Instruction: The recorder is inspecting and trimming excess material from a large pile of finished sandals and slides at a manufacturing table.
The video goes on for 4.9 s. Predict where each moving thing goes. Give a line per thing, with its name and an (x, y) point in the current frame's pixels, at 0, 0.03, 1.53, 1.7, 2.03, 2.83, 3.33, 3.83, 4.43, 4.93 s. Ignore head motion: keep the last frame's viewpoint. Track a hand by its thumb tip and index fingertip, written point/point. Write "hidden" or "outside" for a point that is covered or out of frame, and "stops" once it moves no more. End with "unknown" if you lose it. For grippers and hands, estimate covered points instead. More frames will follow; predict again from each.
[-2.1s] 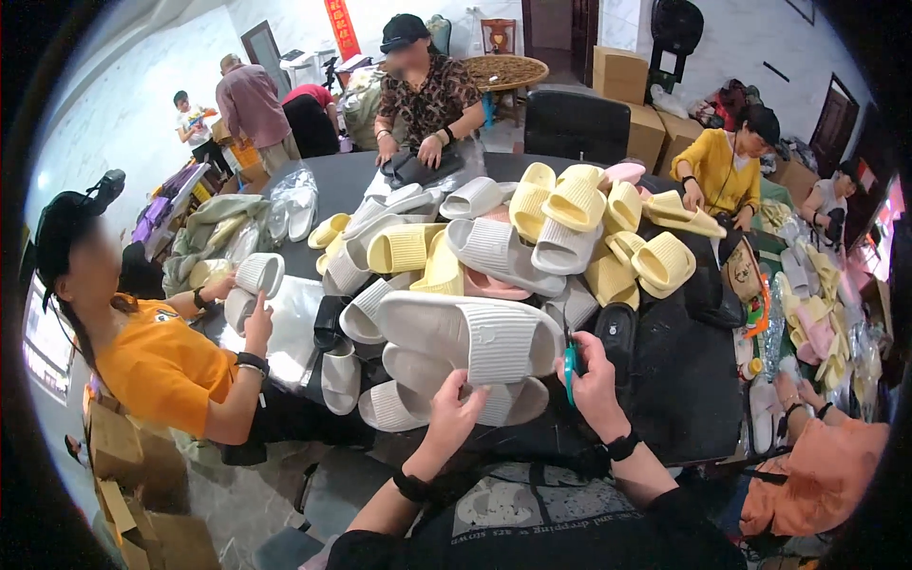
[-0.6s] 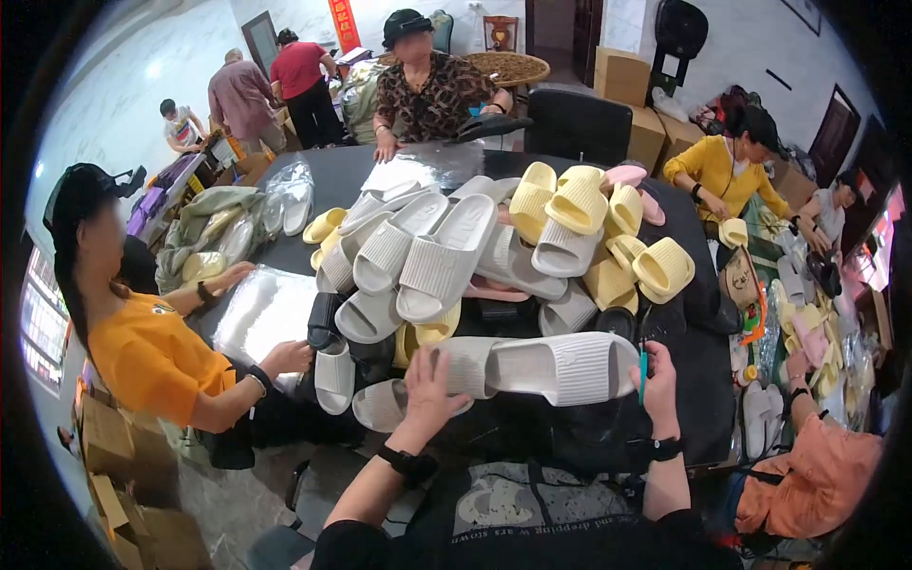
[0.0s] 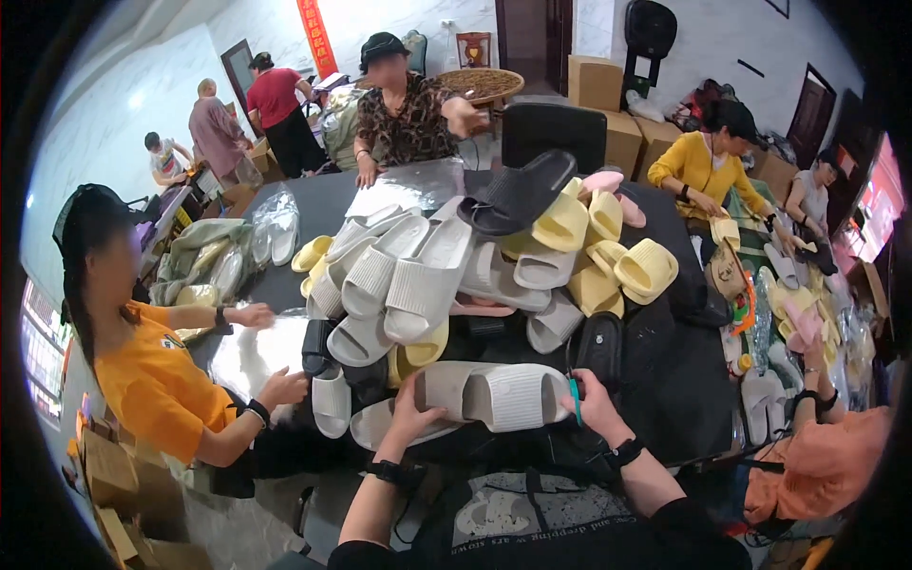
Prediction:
teal-handled scissors: (574, 390) (575, 392) (607, 391) (605, 401) (601, 404) (579, 411) (573, 397) (593, 391) (548, 407) (541, 422)
white ribbed slide: (513, 398) (513, 397) (649, 347) stops
white ribbed slide: (447, 389) (448, 390) (676, 284) stops
white ribbed slide: (428, 276) (428, 276) (429, 278) (429, 278) (455, 276) (468, 285) stops
black ribbed slide: (492, 218) (492, 218) (492, 218) (492, 218) (492, 218) (492, 218) (494, 218) (507, 227) (514, 306) (508, 327)
black ribbed slide: (522, 188) (522, 188) (522, 188) (522, 188) (522, 188) (522, 188) (529, 201) (555, 236) (541, 350) (536, 363)
left hand: (442, 410)/(417, 373) (442, 410)/(416, 373) (389, 332)/(381, 319) (396, 323)/(389, 311) (444, 337)/(442, 327) (467, 273)/(468, 254) (475, 220)/(473, 208) (513, 292)/(502, 279) (506, 400)/(506, 380) (486, 428)/(493, 418)
right hand: (561, 399)/(571, 373) (561, 401)/(571, 375) (596, 390)/(605, 373) (595, 396)/(602, 380) (587, 402)/(596, 384) (566, 417)/(575, 399) (565, 403)/(568, 381) (583, 402)/(583, 376) (536, 414)/(540, 392) (542, 430)/(543, 411)

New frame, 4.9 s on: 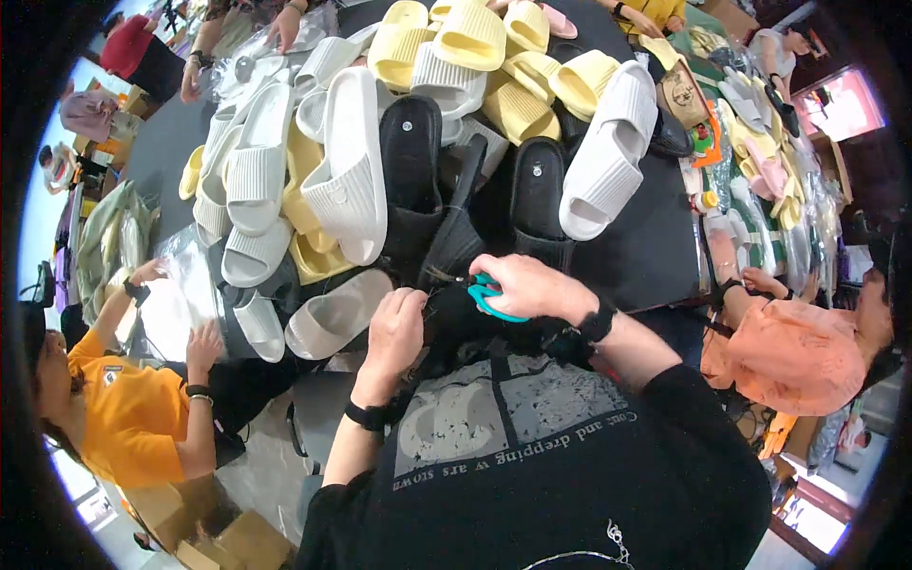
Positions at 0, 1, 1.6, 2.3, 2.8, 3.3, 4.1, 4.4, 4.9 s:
teal-handled scissors: (479, 289) (446, 297) (445, 301) (463, 273) (479, 259) (479, 259) (475, 266) (483, 272) (481, 273)
black ribbed slide: (412, 178) (411, 222) (414, 222) (413, 246) (416, 245) (422, 248) (418, 241) (425, 260) (426, 257)
black ribbed slide: (456, 217) (464, 238) (467, 238) (459, 258) (484, 268) stops
left hand: (417, 308)/(422, 295) (395, 313)/(399, 306) (380, 298)/(382, 292) (377, 335)/(378, 331) (394, 321)/(396, 319) (402, 325)/(407, 322) (383, 326)/(381, 322) (386, 342)/(381, 338) (391, 322)/(388, 317)
right hand: (482, 300)/(478, 274) (461, 298)/(457, 289) (453, 298)/(452, 289) (466, 276)/(460, 252) (472, 273)/(478, 242) (479, 265)/(481, 239) (473, 279)/(474, 250) (480, 283)/(479, 253) (481, 284)/(478, 256)

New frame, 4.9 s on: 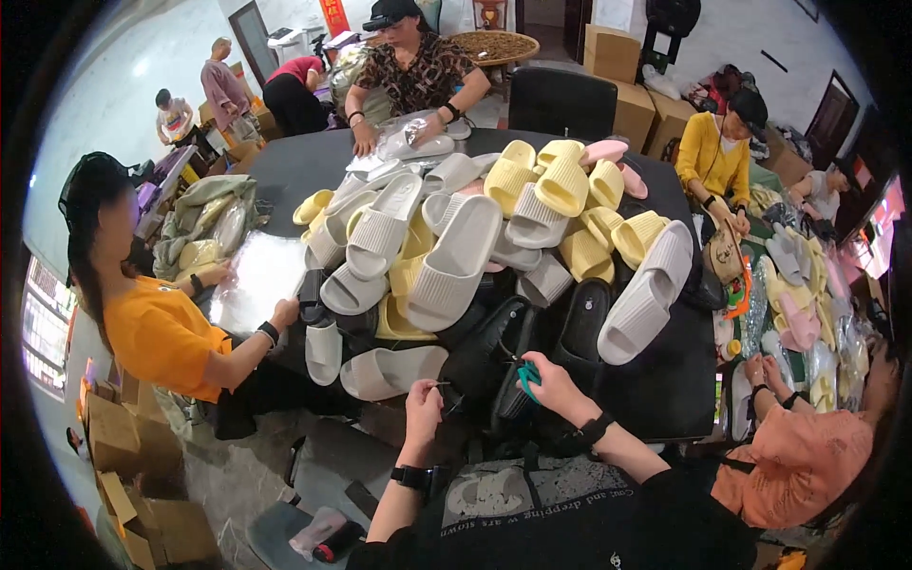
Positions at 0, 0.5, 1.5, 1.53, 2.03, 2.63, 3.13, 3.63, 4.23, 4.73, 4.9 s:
teal-handled scissors: (524, 372) (530, 365) (518, 341) (520, 336) (508, 331) (492, 347) (492, 354) (492, 352) (533, 334) (565, 350) (568, 358)
black ribbed slide: (484, 349) (489, 350) (499, 321) (503, 316) (503, 295) (493, 315) (493, 315) (493, 315) (493, 315) (494, 321) (493, 328)
black ribbed slide: (519, 373) (519, 373) (519, 373) (519, 373) (519, 373) (519, 373) (519, 373) (519, 373) (548, 331) (546, 346) (548, 353)
left hand: (439, 390)/(437, 386) (453, 391)/(444, 402) (433, 384)/(443, 393) (424, 384)/(437, 391) (391, 413)/(403, 416) (373, 433)/(378, 434) (371, 437)/(373, 442) (369, 459)/(360, 465) (456, 375)/(456, 350) (511, 373)/(523, 345) (512, 379)/(523, 357)
right hand: (522, 381)/(526, 358) (524, 375)/(530, 351) (519, 347)/(518, 321) (521, 342)/(521, 316) (511, 335)/(510, 314) (501, 353)/(495, 335) (501, 356)/(495, 341) (500, 357)/(494, 339) (534, 342)/(534, 316) (565, 356)/(569, 331) (567, 361)/(571, 339)

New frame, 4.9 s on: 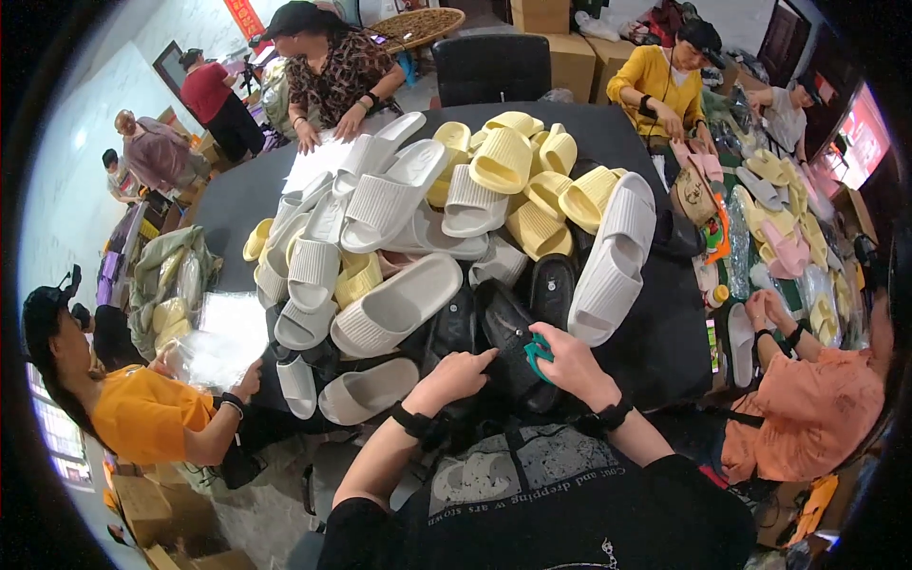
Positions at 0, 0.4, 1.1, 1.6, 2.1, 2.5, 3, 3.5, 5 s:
teal-handled scissors: (534, 349) (551, 336) (598, 295) (520, 297) (518, 300) (489, 341) (496, 330) (474, 312) (602, 236)
black ribbed slide: (452, 331) (455, 333) (488, 351) (411, 358) (411, 338) (403, 321) (433, 325) (470, 356) (413, 343)
black ribbed slide: (516, 343) (521, 344) (491, 255) (418, 283) (331, 298) (307, 326) (344, 318) (389, 317) (503, 291)
left hand: (484, 377)/(492, 352) (488, 369)/(493, 353) (493, 324)/(489, 306) (421, 345)/(409, 328) (371, 348)/(346, 338) (375, 353)/(348, 338) (401, 352)/(383, 352) (431, 362)/(418, 368) (434, 385)/(448, 368)
right hand: (535, 353)/(534, 329) (546, 344)/(550, 316) (588, 297)/(609, 261) (512, 309)/(517, 270) (497, 317)/(503, 268) (488, 356)/(488, 311) (491, 337)/(494, 307) (487, 320)/(483, 289) (586, 249)/(591, 217)

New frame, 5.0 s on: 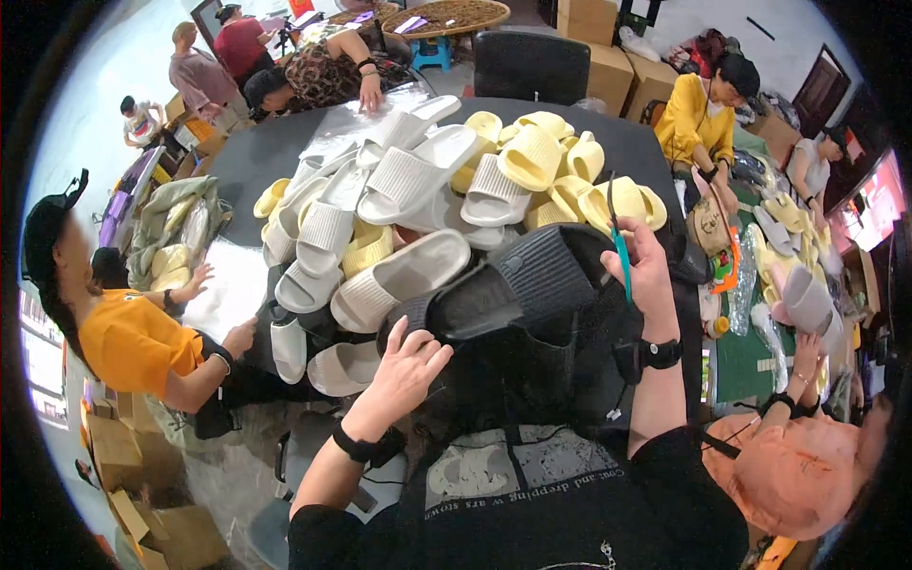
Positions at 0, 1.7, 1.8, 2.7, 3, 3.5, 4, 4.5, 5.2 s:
teal-handled scissors: (620, 245) (663, 288) (665, 290) (623, 336) (576, 353) (528, 360) (532, 355) (538, 346) (479, 344)
black ribbed slide: (416, 321) (476, 316) (480, 315) (609, 278) stops
black ribbed slide: (516, 282) (598, 308) (597, 306) (626, 336) stops
white ribbed slide: (415, 175) (415, 175) (415, 175) (415, 175) (418, 172) (427, 179) (444, 175) (403, 210) (407, 217)
white ribbed slide: (410, 128) (410, 128) (410, 128) (410, 128) (405, 128) (410, 133) (406, 134) (450, 228) (442, 240)
left hand: (430, 367)/(447, 352) (407, 309)/(415, 301) (413, 309)/(420, 301) (520, 292)/(522, 285) (374, 212)/(377, 208) (378, 173)/(379, 174) (397, 149)/(407, 143) (410, 283)/(420, 270) (386, 297)/(389, 280)
right hand: (603, 255)/(612, 225) (645, 293)/(655, 270) (648, 295)/(657, 272) (616, 338)/(630, 320) (565, 356)/(579, 334) (516, 368)/(532, 343) (518, 362)/(534, 335) (526, 351)/(532, 327) (463, 353)/(460, 329)

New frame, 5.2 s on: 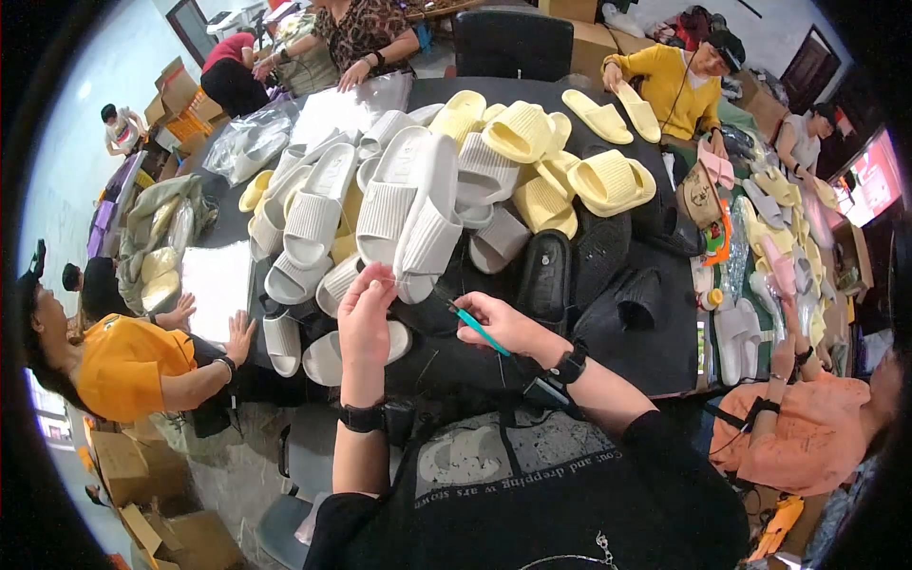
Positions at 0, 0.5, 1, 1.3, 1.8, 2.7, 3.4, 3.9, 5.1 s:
teal-handled scissors: (473, 323) (451, 314) (442, 321) (432, 326) (429, 330) (430, 323) (449, 324) (523, 316) (482, 335)
white ribbed slide: (393, 199) (404, 209) (414, 222) (414, 224) (414, 224) (419, 225) stops
white ribbed slide: (430, 221) (436, 239) (440, 248) (435, 253) (438, 249) (435, 255) (474, 276) stops
left hand: (376, 282)/(378, 264) (382, 290)/(380, 280) (383, 302)/(381, 292) (381, 308)/(368, 295) (378, 310)/(362, 301) (376, 324)/(364, 314) (396, 419)/(391, 411) (423, 426)/(417, 421) (374, 499)/(380, 497)
right hand: (457, 334)/(453, 310) (444, 331)/(437, 308) (435, 335)/(434, 320) (429, 341)/(426, 326) (422, 344)/(418, 328) (422, 335)/(417, 319) (438, 336)/(432, 313) (510, 329)/(507, 307) (472, 345)/(473, 322)

